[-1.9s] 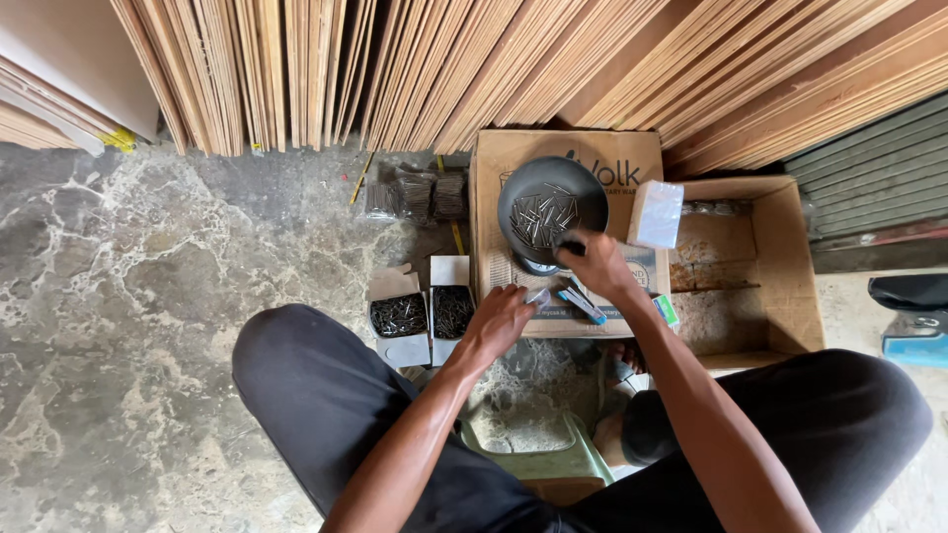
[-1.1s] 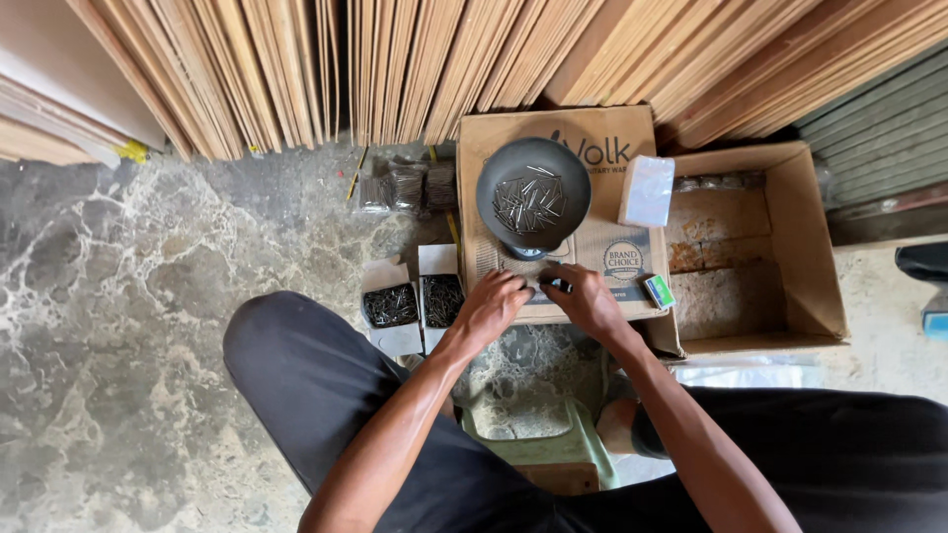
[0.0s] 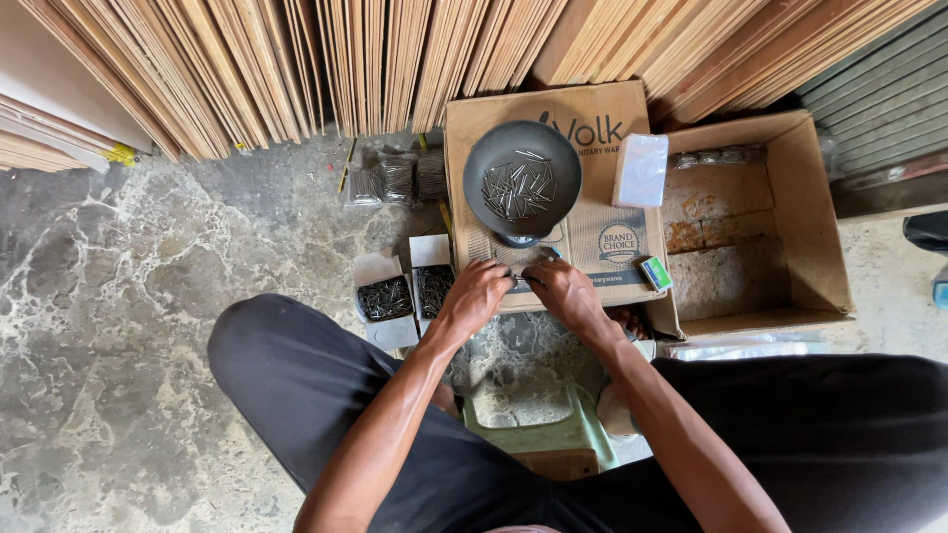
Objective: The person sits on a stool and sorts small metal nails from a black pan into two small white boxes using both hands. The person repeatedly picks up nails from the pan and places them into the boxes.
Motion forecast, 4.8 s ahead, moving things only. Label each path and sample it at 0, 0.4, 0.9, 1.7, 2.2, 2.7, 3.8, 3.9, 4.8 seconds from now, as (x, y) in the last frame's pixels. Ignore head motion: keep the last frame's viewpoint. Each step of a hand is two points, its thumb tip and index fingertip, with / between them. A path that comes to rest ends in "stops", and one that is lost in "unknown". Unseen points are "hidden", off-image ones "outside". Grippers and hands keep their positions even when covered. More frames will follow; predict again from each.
right hand: (526, 281)/(523, 277) (528, 280)/(525, 280) (528, 294)/(526, 294) (515, 221)/(528, 221) (532, 216)/(534, 206) (533, 218)/(530, 210) (522, 287)/(519, 286) (522, 288)/(519, 287) (529, 283)/(523, 281)

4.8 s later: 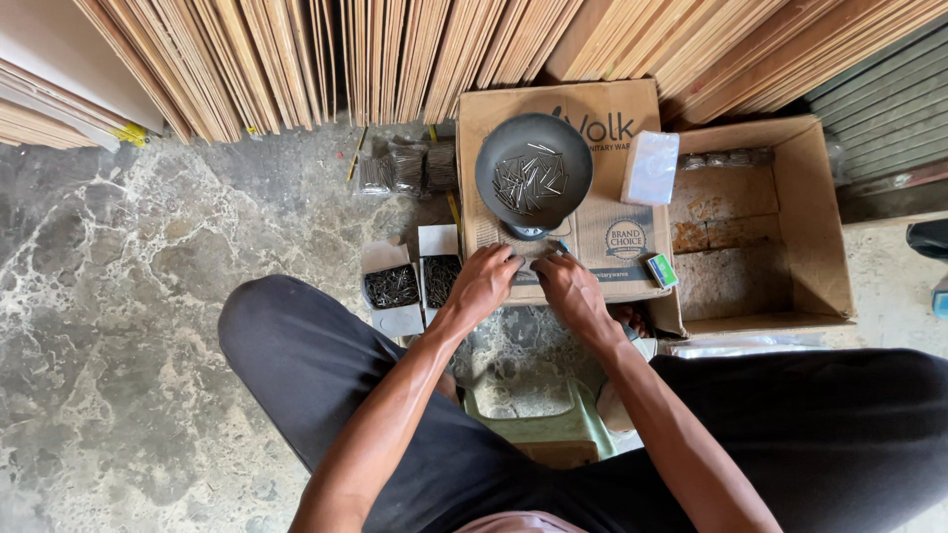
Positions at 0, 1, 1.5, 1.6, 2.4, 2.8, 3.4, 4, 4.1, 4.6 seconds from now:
left hand: (505, 269)/(516, 268) (512, 269)/(525, 273) (509, 268)/(514, 275) (507, 273)/(513, 278) (504, 275)/(504, 285) (506, 273)/(506, 281) stops
right hand: (537, 274)/(532, 272) (540, 298)/(533, 277) (533, 289)/(530, 280) (536, 274)/(534, 271) (525, 212)/(538, 210) (525, 201)/(537, 193) (526, 274)/(521, 264) (534, 281)/(531, 281) stops

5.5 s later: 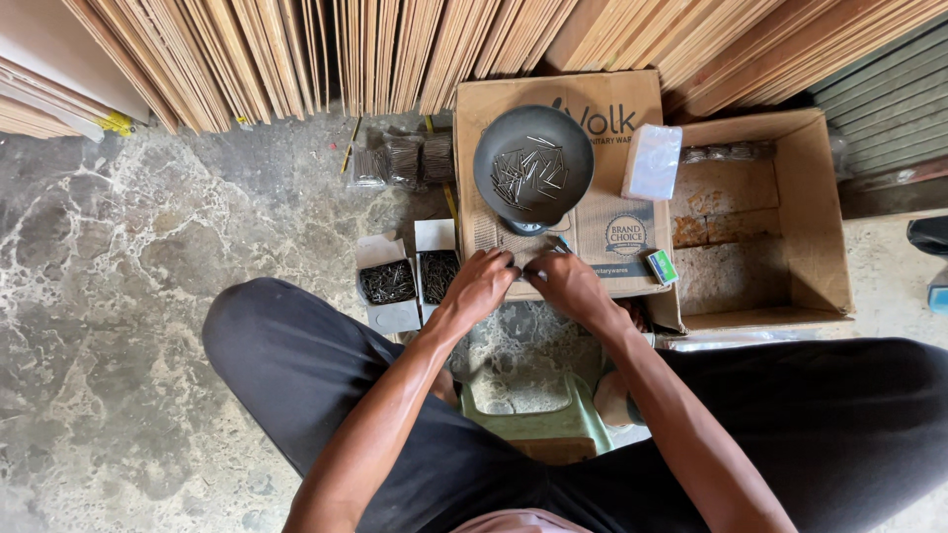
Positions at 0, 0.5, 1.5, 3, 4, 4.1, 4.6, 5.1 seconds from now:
right hand: (526, 275)/(522, 273) (523, 209)/(527, 202) (545, 208)/(559, 201) (525, 278)/(536, 276) (529, 277)/(529, 277) (530, 277)/(528, 278) (538, 276)/(537, 278) (539, 250)/(533, 244)

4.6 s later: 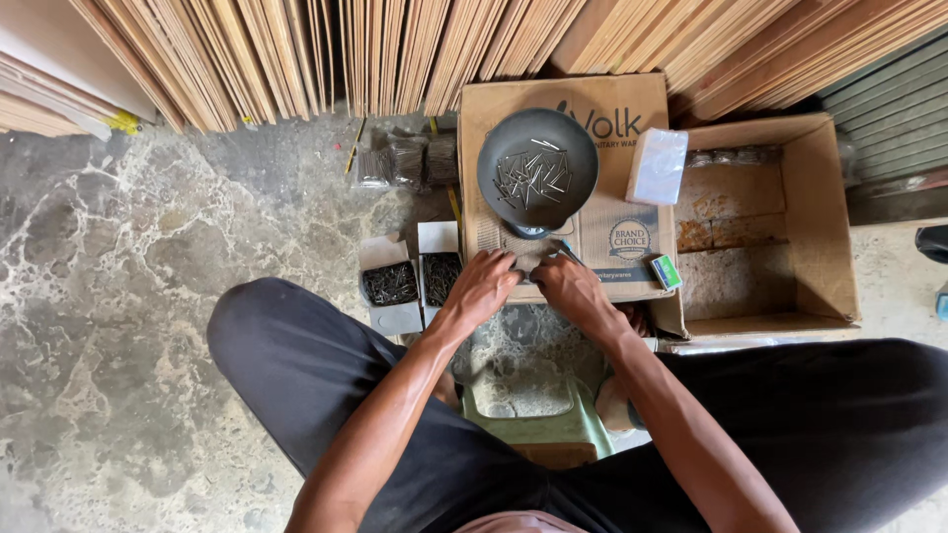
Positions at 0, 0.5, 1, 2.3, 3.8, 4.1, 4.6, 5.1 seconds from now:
right hand: (541, 281)/(539, 283) (542, 256)/(536, 249) (535, 190)/(545, 179) (534, 274)/(530, 266) (554, 216)/(554, 207) (536, 216)/(536, 206) (517, 215)/(541, 208) (518, 206)/(538, 208)

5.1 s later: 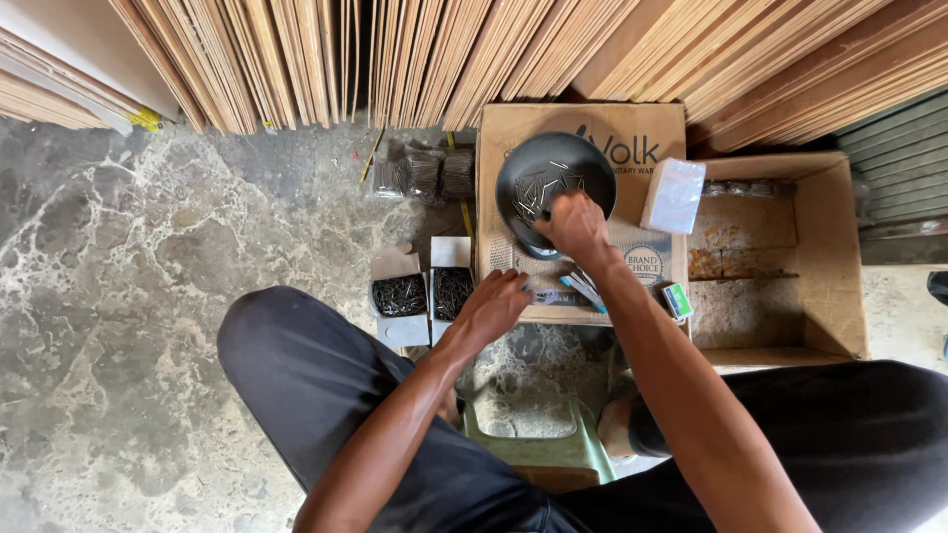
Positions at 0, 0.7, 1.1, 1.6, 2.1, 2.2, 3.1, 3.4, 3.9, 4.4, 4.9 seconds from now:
right hand: (536, 225)/(555, 228) (544, 300)/(545, 289) (552, 305)/(549, 297) (551, 300)/(546, 297) (549, 301)/(545, 298) (551, 303)/(552, 308) (550, 318)/(552, 313) (548, 316)/(541, 305) (554, 321)/(548, 313) (556, 318)/(557, 320) (550, 321)/(553, 322)

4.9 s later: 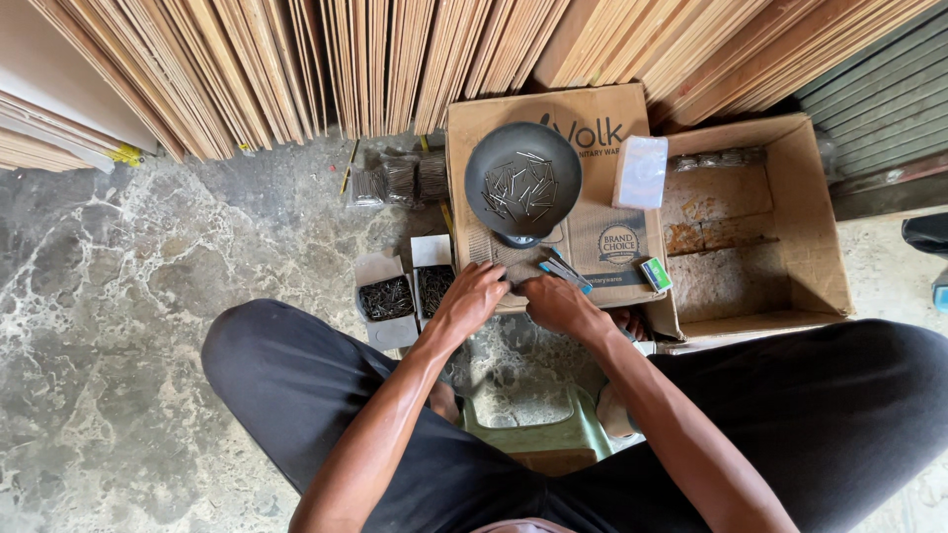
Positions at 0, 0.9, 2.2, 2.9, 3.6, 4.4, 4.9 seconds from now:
right hand: (528, 306)/(532, 307) (536, 298)/(531, 299) (507, 213)/(514, 198) (536, 234)/(529, 228) (523, 287)/(518, 284) (520, 289)/(518, 288) (529, 216)/(535, 207)

